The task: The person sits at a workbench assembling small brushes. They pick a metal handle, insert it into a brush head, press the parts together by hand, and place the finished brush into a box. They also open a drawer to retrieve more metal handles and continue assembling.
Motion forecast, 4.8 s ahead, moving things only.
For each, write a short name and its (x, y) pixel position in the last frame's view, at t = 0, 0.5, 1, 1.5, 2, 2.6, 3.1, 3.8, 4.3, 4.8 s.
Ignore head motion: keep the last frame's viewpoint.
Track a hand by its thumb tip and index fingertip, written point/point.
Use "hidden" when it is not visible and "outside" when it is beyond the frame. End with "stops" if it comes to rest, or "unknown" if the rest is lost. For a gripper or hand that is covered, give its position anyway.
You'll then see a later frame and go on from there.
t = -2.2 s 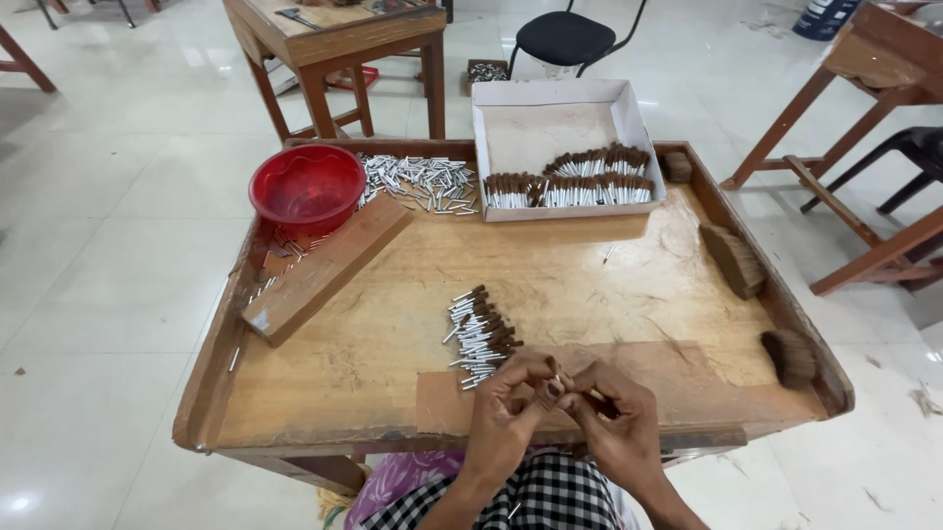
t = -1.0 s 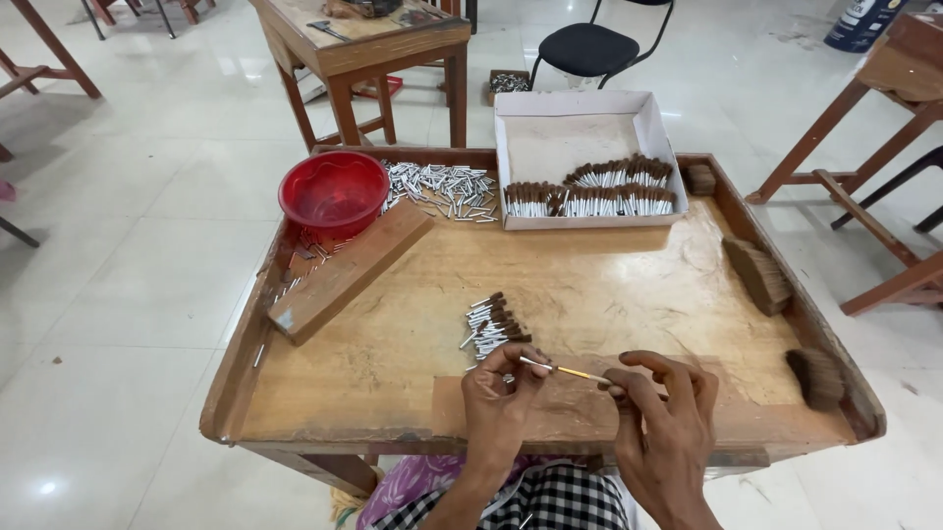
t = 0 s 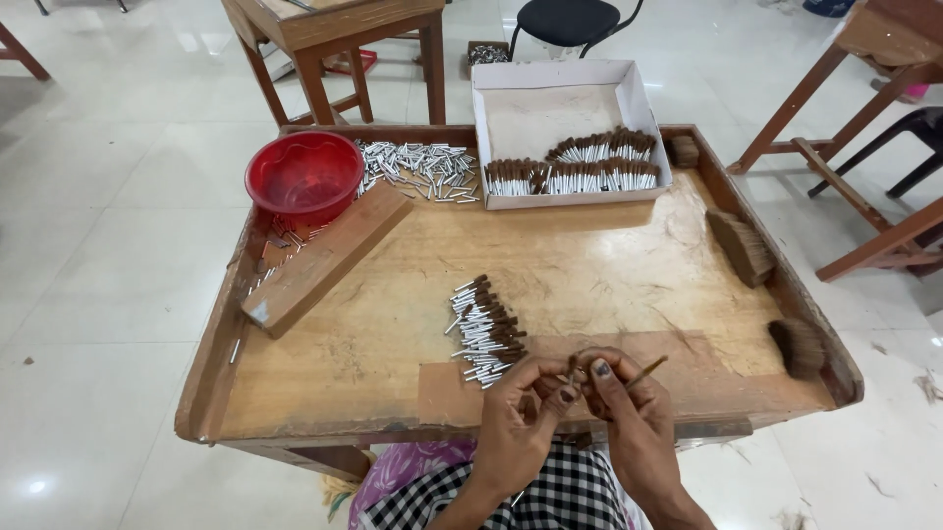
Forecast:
thin metal rod with yellow tip: (634, 380) (601, 410) (626, 414) (639, 407) (631, 420) (654, 434) (570, 481) (571, 465) (584, 445) (607, 439)
metal ferrule with brown bristles: (572, 371) (559, 376) (580, 403) (566, 389) (570, 408) hidden hidden hidden hidden hidden
metal ferrule with brown bristles: hidden hidden hidden hidden hidden hidden hidden hidden (529, 422) (557, 422)
left hand: (569, 392)/(577, 379) (565, 391)/(563, 387) (581, 413)/(577, 404) (564, 408)/(566, 388) (573, 423)/(575, 406) (510, 334)/(507, 299) (538, 459)/(536, 439) (545, 461)/(558, 434) (537, 421)/(533, 420) (555, 428)/(555, 421)
right hand: (600, 371)/(579, 364) (580, 405)/(580, 409) (592, 387)/(582, 389) (598, 406)/(580, 382) (580, 401)/(569, 389) (628, 453)/(612, 436) (577, 482)/(561, 459) (572, 462)/(570, 405) (605, 453)/(596, 440) (602, 435)/(593, 435)

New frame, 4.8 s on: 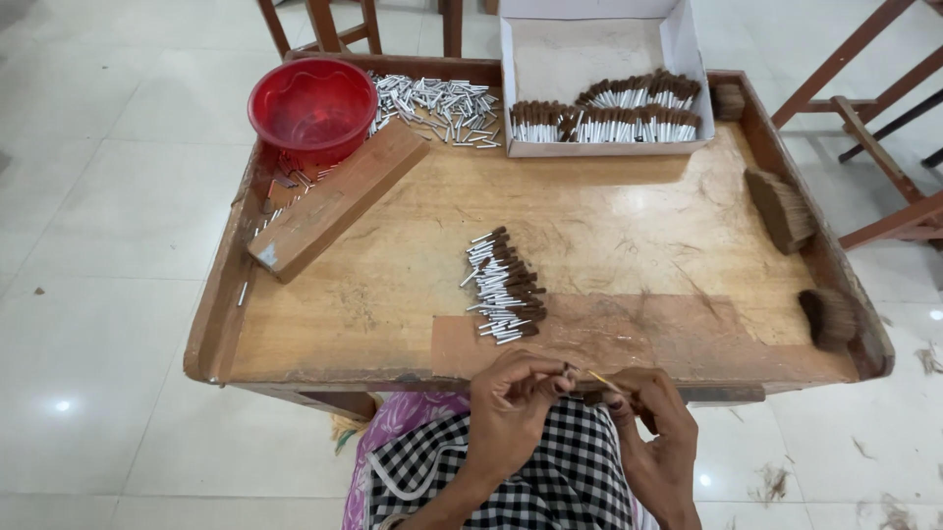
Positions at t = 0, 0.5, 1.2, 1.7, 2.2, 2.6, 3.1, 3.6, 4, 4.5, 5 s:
thin metal rod with yellow tip: (616, 389) (668, 408) (598, 383) (623, 351) (745, 306) (774, 287) (681, 255) (663, 242) stops
wooden drawer: (695, 393) (695, 393) (695, 393) (695, 393) (695, 393) (695, 393) (695, 393) (695, 393) (689, 367) (731, 394) (721, 420)
metal ferrule with brown bristles: (567, 372) (591, 397) (570, 359) (539, 312) hidden hidden hidden hidden hidden hidden hidden
left hand: (565, 378)/(565, 371) (582, 403)/(595, 390) (561, 369)/(568, 364) (531, 316)/(539, 308) (556, 250)/(564, 203) (688, 265)/(691, 213) (607, 383)/(649, 358) (686, 435)/(700, 422) (664, 418)/(653, 407) (629, 482)/(601, 427) (643, 499)/(610, 444)
right hand: (613, 386)/(603, 386) (607, 382)/(599, 384) (604, 381)/(600, 390) (619, 349)/(614, 321) (768, 314)/(747, 309) (817, 297)/(796, 292) (723, 266)/(720, 256) (714, 407)/(706, 391) (675, 398)/(684, 380) (700, 493)/(705, 489) (685, 476)/(671, 452)

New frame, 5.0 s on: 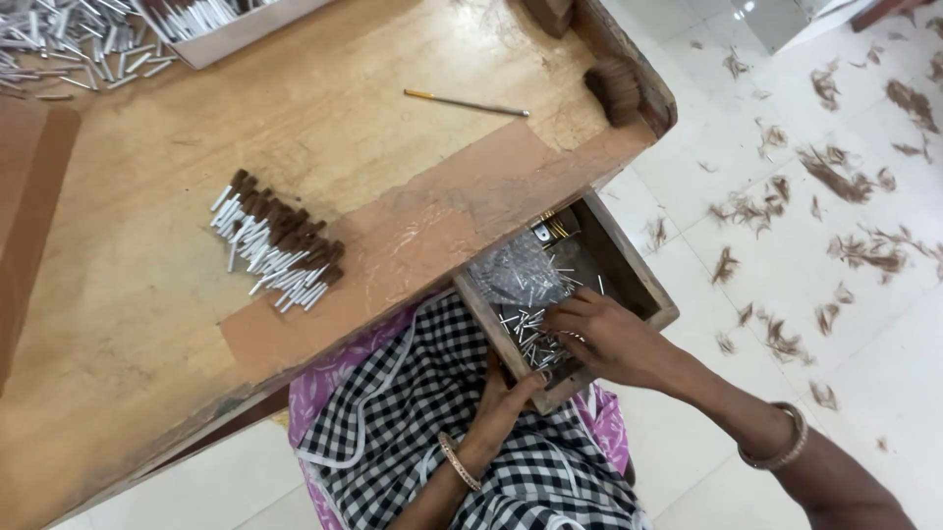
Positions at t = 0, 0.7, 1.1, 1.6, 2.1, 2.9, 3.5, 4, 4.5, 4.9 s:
wooden drawer: (563, 294) (547, 291) (541, 286) (546, 279) (543, 287) (522, 294) (515, 287) (522, 287) (514, 291) (529, 285)
small clear plastic bag: (516, 269) (554, 263) hidden hidden hidden hidden hidden hidden hidden hidden
handful of silver metal tubes: (533, 336) (533, 336) (533, 336) (530, 351) (540, 356) (481, 183) (432, 171) stops
right hand: (564, 346)/(547, 329) (568, 304)/(535, 282) (552, 329)/(539, 312) (536, 373)/(528, 353) (533, 396)/(543, 373) (439, 202)/(467, 205) (533, 293)/(538, 282) (528, 300)/(547, 282) (535, 314)/(530, 298) (553, 285)/(534, 272)

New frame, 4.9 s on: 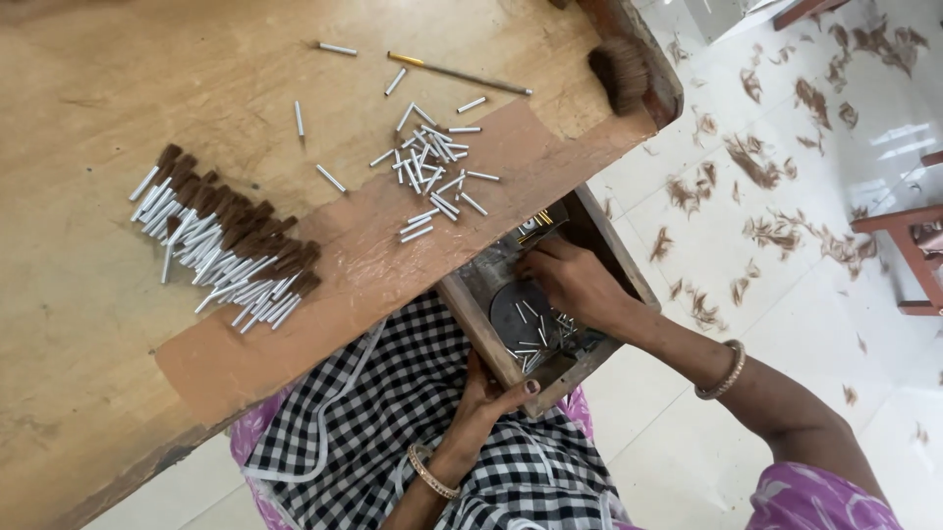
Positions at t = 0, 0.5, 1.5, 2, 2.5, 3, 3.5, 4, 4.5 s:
dark round disc: (520, 311) (520, 311) (537, 333) (494, 256) (468, 256) (477, 255) stops
right hand: (542, 283)/(522, 268) (566, 326)/(558, 315) (545, 356)/(526, 319) (523, 258)/(528, 219) (490, 254)/(492, 232) (569, 319)/(552, 298) (510, 342)/(483, 302) (538, 374)/(508, 324) (526, 377)/(499, 355)

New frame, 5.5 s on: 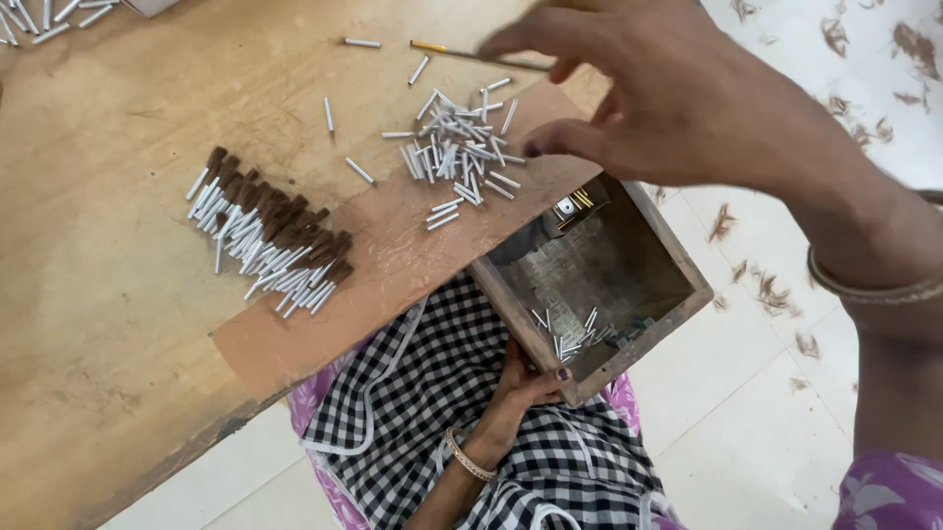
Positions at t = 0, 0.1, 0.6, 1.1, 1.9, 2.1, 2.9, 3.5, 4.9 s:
thin metal rod with yellow tip: (480, 56) (480, 56) (480, 56) (480, 56) (480, 56) (480, 56) (480, 56) (480, 56) (485, 189)
wooden drawer: (586, 283) (585, 285) (591, 274) (591, 276) (591, 276) (589, 276) (588, 288) (572, 256) (557, 245)
left hand: (559, 373)/(523, 326) (560, 373)/(522, 324) (565, 373)/(533, 326) (564, 376)/(528, 326) (564, 376)/(530, 328) (562, 373)/(532, 325) (557, 374)/(514, 329) (496, 300)/(490, 271) (411, 306)/(391, 278)
right hand: (527, 135)/(489, 50) (603, 176)/(580, 167) (592, 333)/(577, 325) (585, 337)/(540, 308) (585, 313)/(575, 304) (583, 316)/(575, 308) (535, 196)/(515, 156) (588, 129)/(568, 106) (478, 196)/(458, 177)

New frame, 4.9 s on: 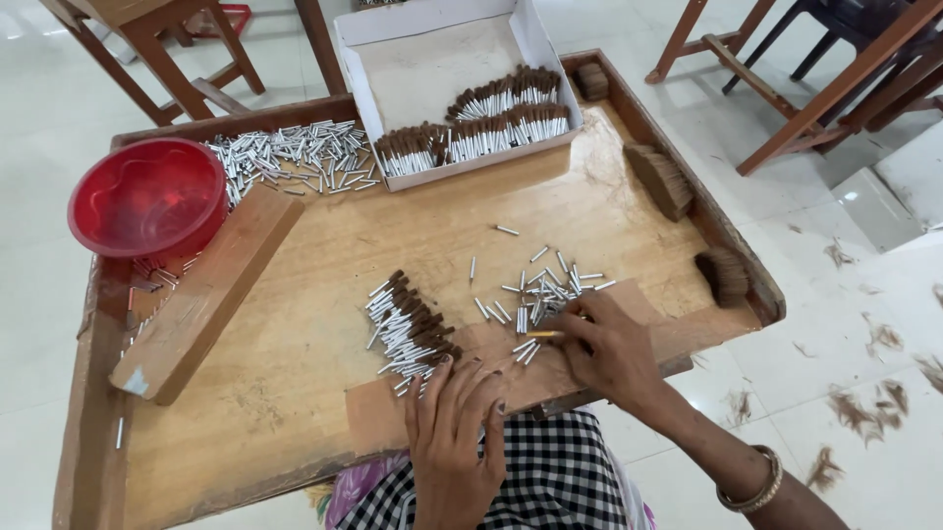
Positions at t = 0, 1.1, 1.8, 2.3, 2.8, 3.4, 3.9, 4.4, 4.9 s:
thin metal rod with yellow tip: (564, 336) (639, 339) (585, 337) (493, 416) (515, 417) (565, 426) (546, 448) (532, 389) (544, 372)
metal ferrule with brown bristles: hidden hidden (355, 414) (429, 411) (463, 410) (512, 418) (482, 408) hidden hidden
metal ferrule with brown bristles: hidden hidden hidden hidden hidden hidden hidden (505, 384) (481, 355)
left hand: (493, 403)/(486, 377) (512, 374)/(523, 352) (354, 409)/(352, 407) (438, 409)/(437, 405) (471, 408)/(468, 404) (506, 430)/(508, 419) (494, 421)/(501, 432) (494, 395)/(492, 368) (493, 356)/(491, 353)
right hand: (558, 339)/(548, 322) (620, 338)/(612, 317) (579, 340)/(570, 331) (497, 408)/(485, 397) (520, 413)/(502, 399) (522, 412)/(517, 405) (504, 427)/(509, 425) (544, 372)/(524, 356) (554, 373)/(541, 360)

